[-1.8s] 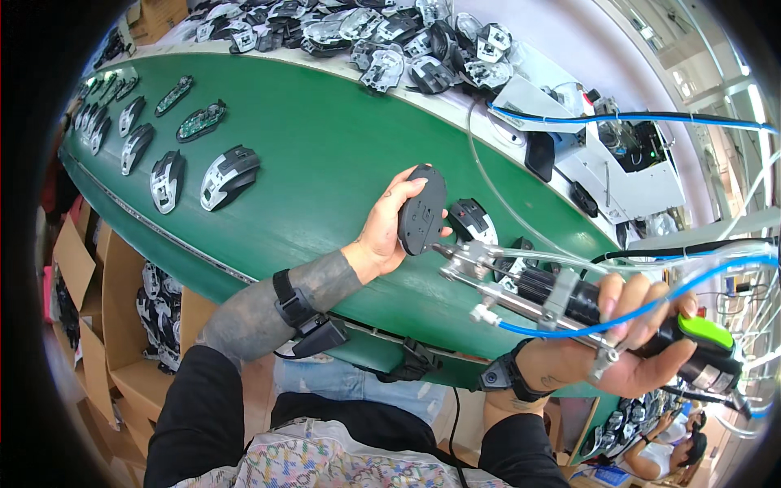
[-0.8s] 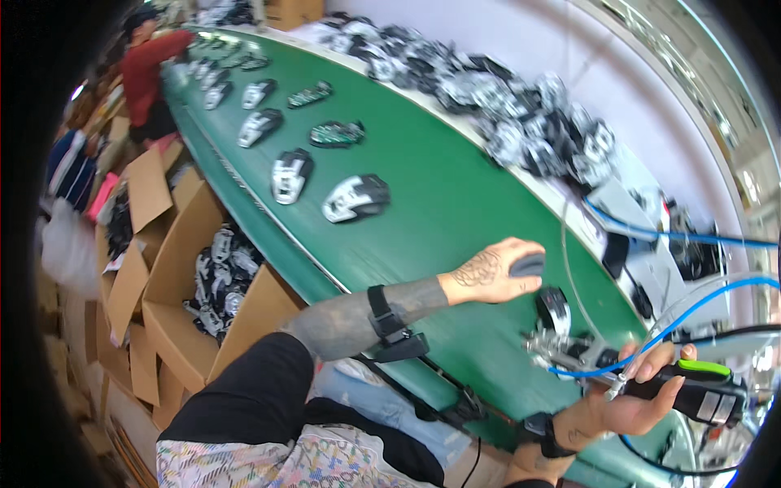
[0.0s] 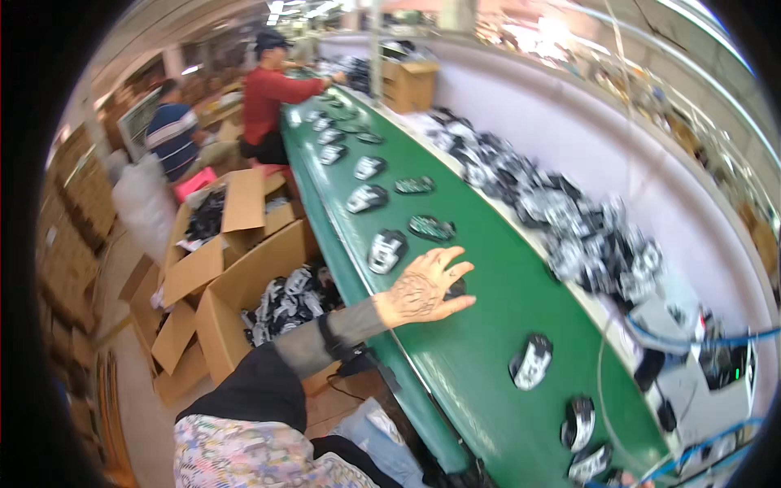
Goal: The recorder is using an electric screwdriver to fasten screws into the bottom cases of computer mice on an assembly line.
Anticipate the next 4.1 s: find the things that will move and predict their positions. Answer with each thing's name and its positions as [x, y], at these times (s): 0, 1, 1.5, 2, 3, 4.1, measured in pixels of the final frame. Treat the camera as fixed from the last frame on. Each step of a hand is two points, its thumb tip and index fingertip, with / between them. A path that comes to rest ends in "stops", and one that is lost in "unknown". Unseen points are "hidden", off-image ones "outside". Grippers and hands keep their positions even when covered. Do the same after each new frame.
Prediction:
electric screwdriver: [652, 486] outside outside [634, 487] hidden outside
black and white mouse shell: [451, 288] [433, 228] [459, 254] [459, 254] [459, 254] [519, 349]
black and white mouse shell: [387, 250] [387, 250] [387, 250] [429, 183] [428, 188] [450, 225]
mouse base with green circuit board: [431, 228] [431, 228] [431, 228] [431, 228] [431, 228] [519, 356]
mouse base with green circuit board: [414, 185] [414, 185] [414, 185] [414, 185] [425, 196] hidden
left hand: [467, 300]/[468, 265] [426, 244]/[445, 212] [453, 262]/[446, 220] [418, 193]/[426, 168] [420, 200]/[433, 179] [539, 344]/[546, 333]
right hand: outside/[655, 487] outside/[654, 486] outside/[648, 480] outside/[656, 487] outside/[641, 480] [690, 479]/[710, 454]

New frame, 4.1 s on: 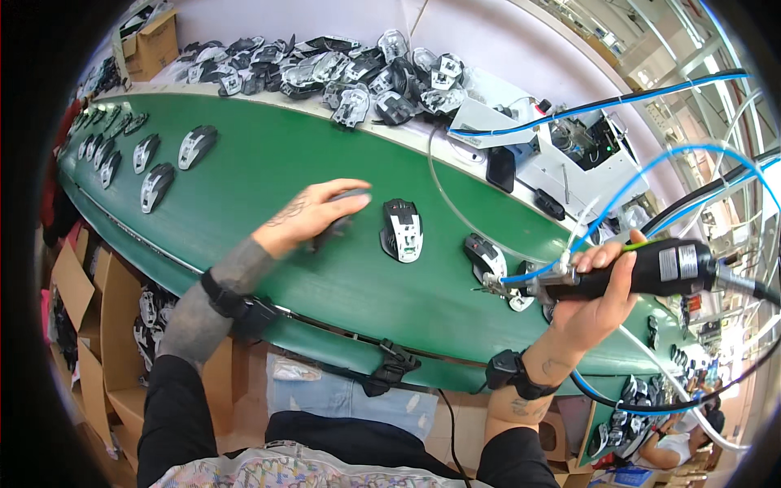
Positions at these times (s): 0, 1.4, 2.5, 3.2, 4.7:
electric screwdriver: [616, 274] [591, 260] [564, 274] [556, 266] [548, 220]
black and white mouse shell: [338, 217] [392, 241] [375, 222] [370, 221] [423, 256]
black and white mouse shell: [196, 146] [196, 146] [196, 146] [196, 146] [219, 142]
mouse base with green circuit board: [338, 224] [387, 231] [364, 216] [347, 212] hidden
left hand: [361, 201]/[364, 186] [388, 207]/[408, 207] [369, 190]/[391, 185] [364, 189]/[390, 182] [249, 151]/[233, 122]
right hand: [630, 259]/[635, 228] [672, 330]/[654, 218] [667, 337]/[632, 230] [663, 325]/[610, 226] [561, 206]/[556, 176]

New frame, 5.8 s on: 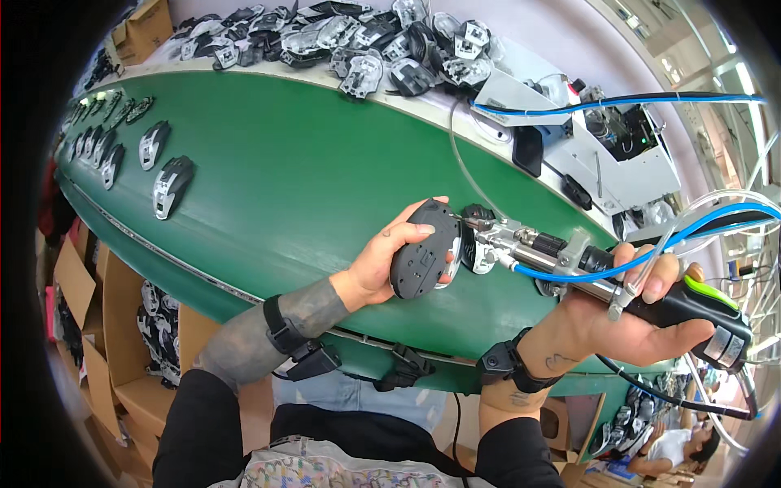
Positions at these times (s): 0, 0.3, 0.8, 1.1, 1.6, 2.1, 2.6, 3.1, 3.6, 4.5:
electric screwdriver: [628, 283] [626, 285] [633, 278] [633, 282] [620, 289] [602, 294] [617, 310] [591, 311] [629, 284] [647, 372]
black and white mouse shell: [422, 249] [418, 259] [421, 241] [424, 245] [397, 213] [390, 217] [400, 219] [404, 233] [393, 195] [417, 247]
mouse base with green circuit board: [422, 249] [420, 259] [415, 239] [417, 243] [398, 211] [400, 215] [408, 217] [411, 231] hidden hidden
left hand: [425, 227]/[443, 201] [430, 236]/[451, 211] [413, 204]/[436, 191] [413, 209]/[441, 194] [390, 178]/[407, 166] [388, 182]/[411, 165] [402, 188]/[415, 176] [405, 201]/[423, 188] [401, 204]/[400, 169] [235, 323]/[233, 312]
right hand: [709, 336]/[696, 267] [703, 345]/[698, 265] [704, 326]/[699, 257] [703, 330]/[690, 258] [703, 346]/[699, 255] [695, 346]/[673, 263] [703, 382]/[704, 291] [685, 390]/[680, 288] [645, 305]/[631, 256] [424, 386]/[437, 377]

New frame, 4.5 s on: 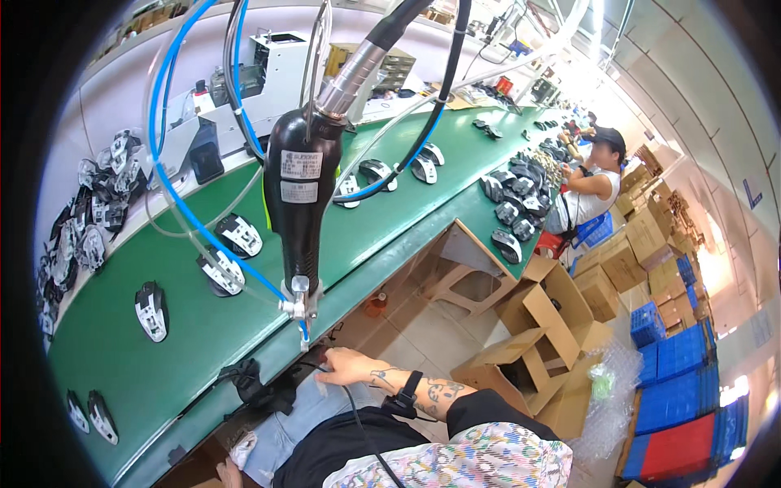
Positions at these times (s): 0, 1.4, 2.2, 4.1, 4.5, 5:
thin black cable: [315, 365] hidden hidden hidden [335, 350] [385, 329]
left hand: [229, 475]/[222, 470] [221, 443]/[208, 434] [208, 424]/[197, 412] [273, 468]/[254, 444] [258, 449]/[241, 435] [254, 439]/[242, 430]
right hand: [325, 374]/[330, 358] [311, 378]/[301, 358] [345, 372]/[345, 363] [382, 356]/[371, 341] [361, 371]/[363, 374] [421, 326]/[426, 325]

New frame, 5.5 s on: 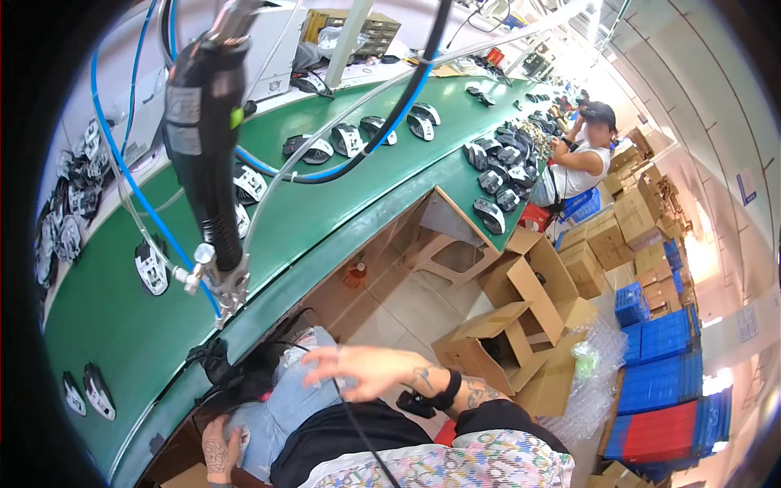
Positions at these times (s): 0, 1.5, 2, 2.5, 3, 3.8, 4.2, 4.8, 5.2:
left hand: [236, 431]/[224, 417] [231, 431]/[225, 435] [227, 417]/[226, 418] [219, 405]/[221, 405] [216, 394]/[219, 391] [271, 449]/[284, 449] [258, 433]/[274, 432] [228, 455]/[243, 447] [142, 412]/[110, 396]
right hand: [349, 396]/[312, 384] [315, 252]/[311, 238] [315, 226]/[322, 220] [317, 224]/[324, 217] [316, 224]/[324, 216] [335, 224]/[339, 210] [339, 228]/[342, 201] [307, 230]/[318, 203] [307, 237]/[322, 213]

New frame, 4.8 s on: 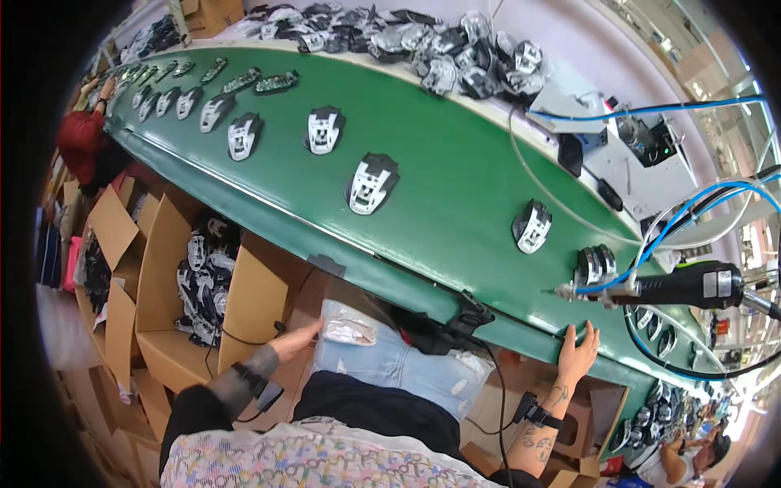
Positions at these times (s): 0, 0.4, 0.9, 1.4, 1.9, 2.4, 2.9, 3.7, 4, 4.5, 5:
black and white mouse shell: [371, 183] [371, 183] [346, 114] [337, 117] [251, 118] [241, 120] [231, 124] [147, 233] [141, 244] hidden hidden
black and white mouse shell: [323, 129] [323, 129] [353, 116] [344, 120] [254, 121] hidden hidden [152, 235] hidden hidden hidden
black and white mouse shell: [244, 135] [244, 135] [244, 135] [244, 135] [244, 135] hidden hidden [155, 236] hidden hidden hidden
black and white mouse shell: [216, 112] [216, 112] [216, 112] [216, 112] [216, 112] [216, 112] [216, 112] [216, 112] [216, 112] [236, 112] [307, 87]
left hand: [322, 322]/[333, 332] [374, 247]/[367, 197] [368, 128]/[350, 102] [345, 136]/[346, 102] [257, 138]/[248, 100] unknown
right hand: [571, 328]/[590, 323] [565, 331]/[583, 330] [570, 336]/[586, 330] [572, 335]/[588, 332] [564, 339]/[582, 333] [560, 332]/[577, 328] [565, 328]/[578, 324] [566, 333]/[579, 324] [558, 340]/[570, 336] [564, 334]/[578, 331] [569, 339]/[581, 338]

